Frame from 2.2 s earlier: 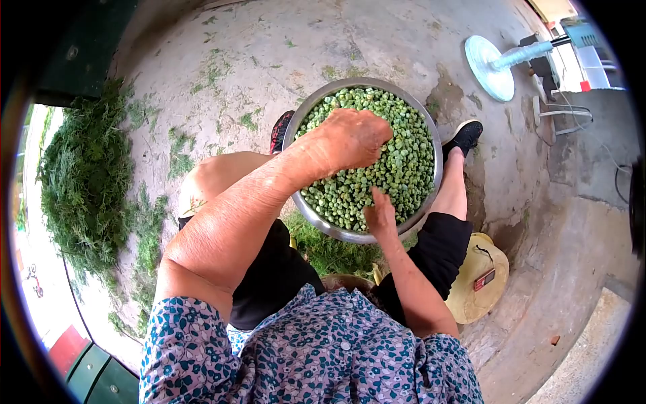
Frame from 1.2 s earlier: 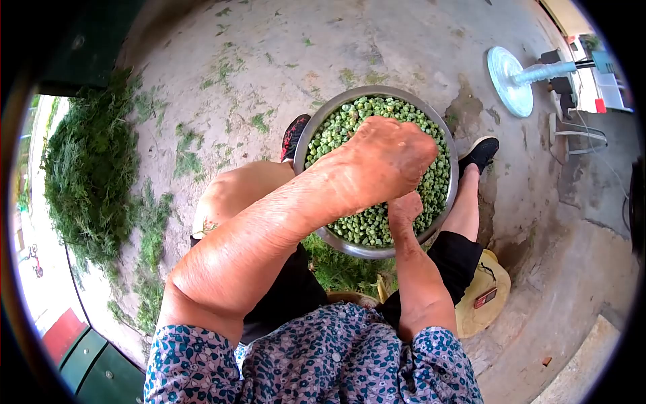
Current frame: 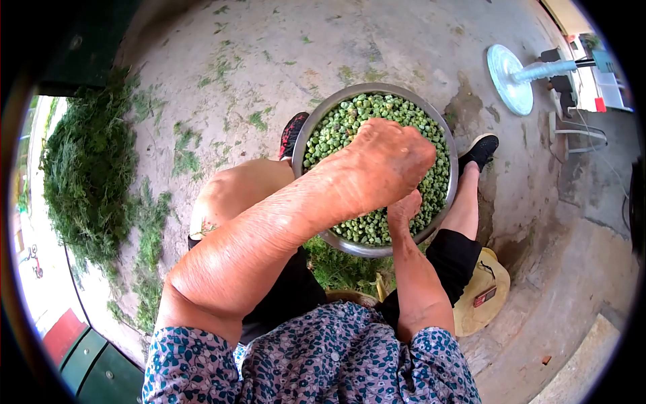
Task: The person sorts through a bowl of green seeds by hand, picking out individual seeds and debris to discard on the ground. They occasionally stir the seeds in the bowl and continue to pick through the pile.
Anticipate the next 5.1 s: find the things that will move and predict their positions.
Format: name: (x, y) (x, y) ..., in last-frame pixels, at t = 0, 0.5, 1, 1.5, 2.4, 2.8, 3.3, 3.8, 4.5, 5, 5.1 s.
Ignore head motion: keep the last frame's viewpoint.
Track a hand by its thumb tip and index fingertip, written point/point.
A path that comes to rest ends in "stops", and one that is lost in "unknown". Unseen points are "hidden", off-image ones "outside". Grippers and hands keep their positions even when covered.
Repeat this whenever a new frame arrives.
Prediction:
left hand: (404, 163)/(405, 161) (405, 163)/(403, 160) (407, 162)/(405, 157) (403, 158)/(403, 156) (397, 163)/(396, 161) (403, 212)/(408, 203) (390, 219)/(398, 215) (364, 208)/(363, 208) (371, 239)/(368, 237) (371, 245)/(369, 243) (368, 241)/(371, 238)
right hand: (396, 182)/(401, 180) (397, 195)/(396, 197) (370, 235)/(370, 233) (386, 193)/(389, 196) (385, 219)/(380, 221) (407, 214)/(402, 209) (392, 228)/(384, 222) (345, 261)/(344, 253) (402, 160)/(407, 160) (386, 210)/(384, 208) (386, 216)/(385, 213)

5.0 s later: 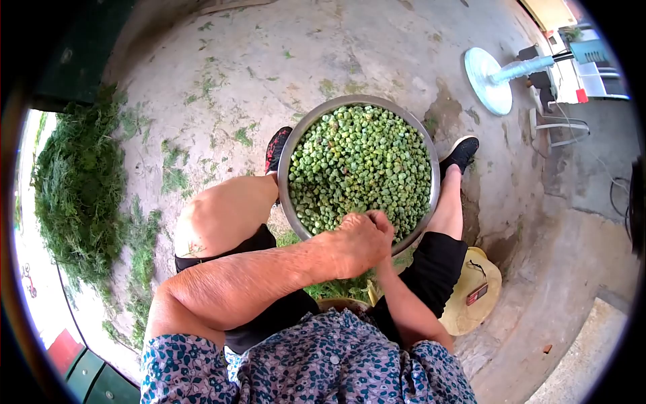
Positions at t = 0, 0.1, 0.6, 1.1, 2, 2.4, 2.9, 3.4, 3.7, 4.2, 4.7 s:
left hand: (357, 250)/(355, 248) (355, 246)/(357, 244) (375, 244)/(382, 228) (350, 232)/(368, 223) (349, 267)/(355, 260) (348, 281)/(353, 274) (339, 279)/(340, 270) (350, 268)/(351, 254) (349, 234)/(348, 209) (345, 229)/(356, 205) (347, 176)/(337, 167)
right hand: (371, 216)/(369, 215) (370, 222)/(369, 220) (382, 241)/(380, 239) (364, 285)/(368, 279) (350, 305)/(350, 299) (342, 300)/(343, 294) (366, 329)/(368, 322) (486, 239)/(482, 226) (482, 194)/(478, 181) (474, 192)/(472, 180) (494, 193)/(493, 181)

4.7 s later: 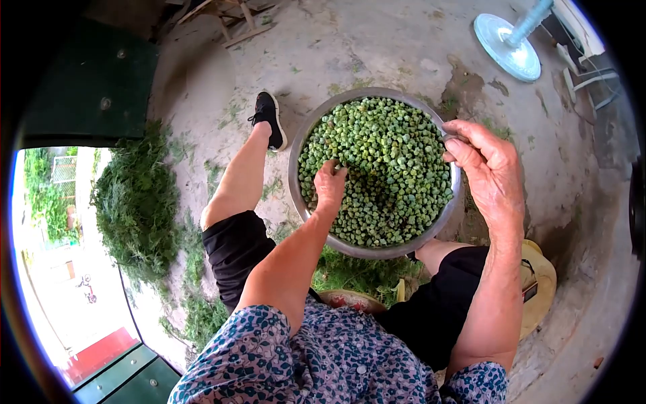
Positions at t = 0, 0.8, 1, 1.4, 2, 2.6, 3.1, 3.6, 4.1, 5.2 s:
small green sprig: hidden (342, 178) (358, 188) (342, 222) hidden hidden hidden hidden hidden hidden
left hand: (345, 169)/(337, 162) (337, 174)/(337, 177) (348, 185)/(350, 187) (339, 219)/(342, 219) (299, 228)/(299, 230) (352, 173)/(347, 167) (353, 172)/(350, 169) (319, 231)/(316, 228) (333, 171)/(330, 167) (349, 159)/(344, 156)
right hand: (451, 144)/(452, 129) (432, 148)/(431, 133) (385, 184)/(380, 162) (370, 216)/(363, 209) (381, 202)/(375, 182) (410, 191)/(408, 168) (414, 190)/(412, 165) (406, 196)/(405, 173) (419, 193)/(418, 169) (414, 190)/(413, 165)

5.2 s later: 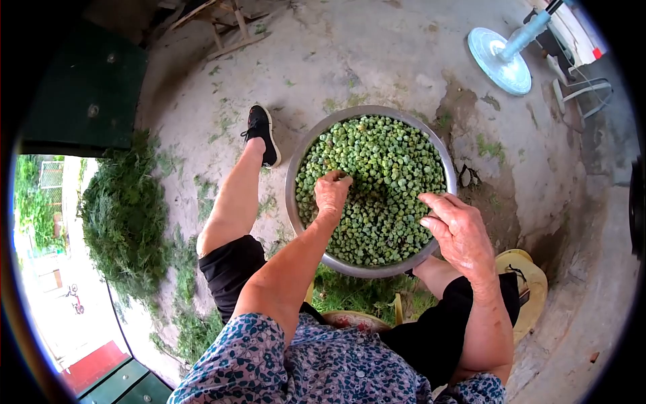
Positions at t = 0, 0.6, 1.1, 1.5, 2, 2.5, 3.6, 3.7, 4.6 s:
green seed with stem: hidden (357, 183) (367, 240) hidden hidden hidden hidden hidden hidden
left hand: (349, 181)/(343, 177) (355, 181)/(355, 182) (359, 249)/(359, 250) (310, 256)/(308, 261) (348, 240)/(349, 226) (343, 243)/(352, 224) (365, 198)/(363, 201) (366, 200)/(364, 203) (361, 249)/(357, 253)
right hand: (426, 221)/(426, 197) (424, 217)/(423, 194) (374, 246)/(368, 236) (370, 253)/(368, 241) (411, 216)/(409, 201) (418, 217)/(416, 203) (425, 215)/(424, 200) (424, 215)/(423, 199) (380, 246)/(370, 235)

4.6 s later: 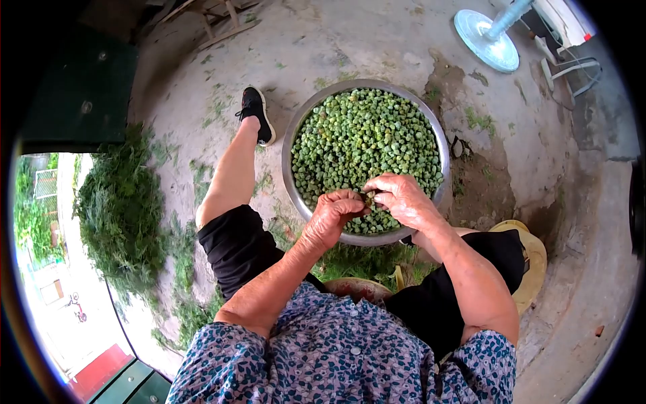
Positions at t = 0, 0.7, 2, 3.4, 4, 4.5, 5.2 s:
left hand: (359, 204)/(355, 208) (348, 270)/(349, 265) (365, 207)/(366, 210) (378, 264)/(385, 256) (361, 184)/(359, 189) (365, 182)/(364, 188) (344, 259)/(349, 253)
right hand: (378, 200)/(367, 190) (385, 186)/(381, 175) (400, 187)/(393, 179) (387, 190)/(382, 185) (413, 170)/(405, 164) (418, 170)/(410, 163) (415, 185)/(410, 180)

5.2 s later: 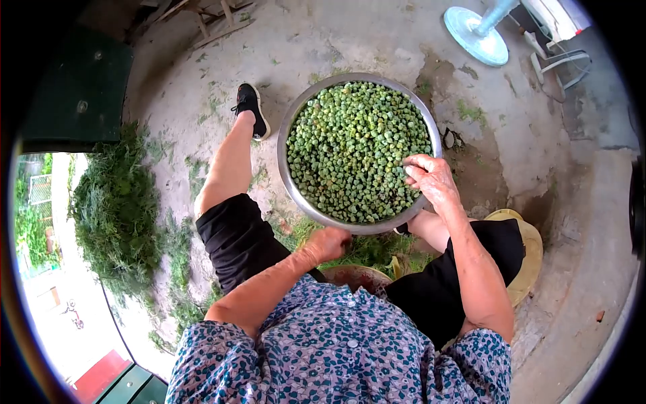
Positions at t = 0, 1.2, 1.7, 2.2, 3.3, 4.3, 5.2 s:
left hand: (342, 247)/(346, 241) (278, 34)/(286, 32) (278, 34)/(283, 34) (299, 40)/(307, 41) (294, 40)/(303, 39) (276, 41)/(286, 40) (291, 43)/(300, 43)
right hand: (409, 168)/(404, 164) (363, 170)/(375, 149) (352, 175)/(363, 150) (363, 187)/(370, 185) (373, 177)/(371, 180) (379, 171)/(379, 176) (384, 169)/(380, 169)

